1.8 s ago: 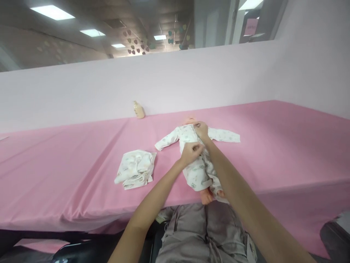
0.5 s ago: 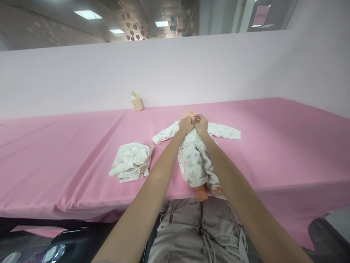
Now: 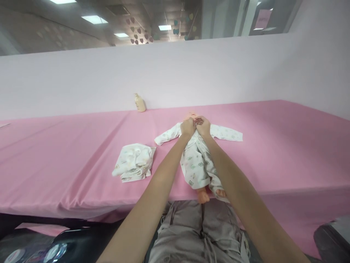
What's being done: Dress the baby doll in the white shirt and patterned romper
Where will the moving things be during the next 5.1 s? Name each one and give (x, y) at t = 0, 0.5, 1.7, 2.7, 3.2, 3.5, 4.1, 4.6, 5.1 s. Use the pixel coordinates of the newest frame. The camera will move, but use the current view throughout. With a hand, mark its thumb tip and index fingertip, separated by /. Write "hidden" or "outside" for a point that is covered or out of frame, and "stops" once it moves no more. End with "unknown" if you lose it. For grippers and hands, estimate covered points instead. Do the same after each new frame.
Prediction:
green-patterned baby shirt: (195, 136) (196, 135) (200, 132) (191, 136) (192, 134) (190, 134) (175, 142) stops
green-patterned baby pants: (199, 172) (199, 172) (199, 172) (199, 172) (199, 172) (199, 172) (204, 165) (211, 173) (213, 183)
left hand: (194, 122)/(193, 122) (191, 121)/(192, 123) (198, 136)/(197, 139) (196, 138)/(197, 139) (197, 143)/(199, 135) (167, 133)/(168, 127) (194, 138)/(189, 128) (198, 160)/(195, 148) (204, 180)/(195, 158)
right hand: (197, 124)/(195, 119) (199, 125)/(196, 120) (201, 137)/(198, 136) (200, 139)/(200, 139) (200, 145)/(199, 135) (220, 134)/(219, 130) (202, 139)/(205, 128) (214, 149)/(209, 147) (220, 166)/(215, 164)

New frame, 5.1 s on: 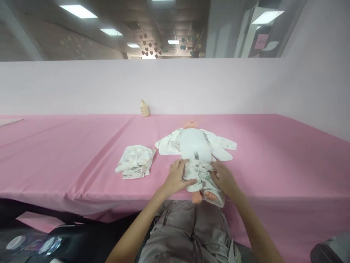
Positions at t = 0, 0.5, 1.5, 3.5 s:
green-patterned baby pants: (201, 179) (202, 182) (203, 196) (191, 247)
left hand: (197, 181)/(191, 161) (199, 183)/(193, 178) (194, 207)/(197, 192) (175, 240)/(169, 241)
right hand: (213, 170)/(208, 168) (208, 194)/(212, 170) (208, 202)/(207, 188) unknown

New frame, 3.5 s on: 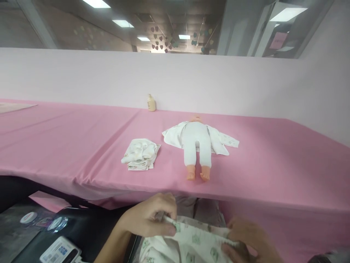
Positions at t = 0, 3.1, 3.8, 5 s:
green-patterned baby pants: (191, 241) (152, 134) stops
left hand: (178, 233)/(171, 233) (141, 122)/(141, 121) (181, 128)/(177, 127) unknown

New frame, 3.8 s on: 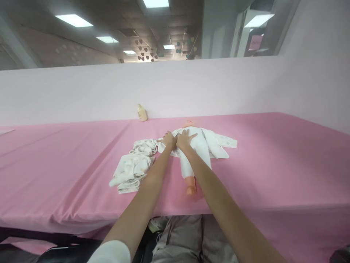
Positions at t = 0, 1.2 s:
right hand: (179, 140)/(179, 135) (195, 133)/(198, 125)

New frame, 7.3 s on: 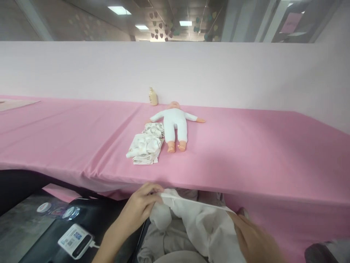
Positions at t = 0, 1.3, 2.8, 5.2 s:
green-patterned baby shirt: (200, 223) (220, 231) (187, 205) (200, 242)
left hand: (153, 195)/(159, 204) (166, 191)/(173, 192) (180, 202)/(189, 199) outside/(219, 255)

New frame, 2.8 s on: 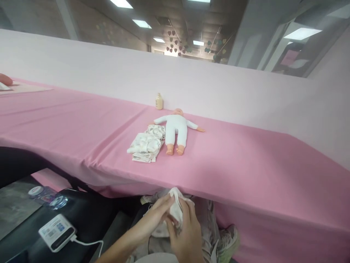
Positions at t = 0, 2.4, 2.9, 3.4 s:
green-patterned baby shirt: (177, 207) (185, 244) (155, 99) (157, 129)
left hand: (172, 201)/(180, 201) outside/(202, 254) (150, 111)/(146, 98) (158, 151)/(158, 138)

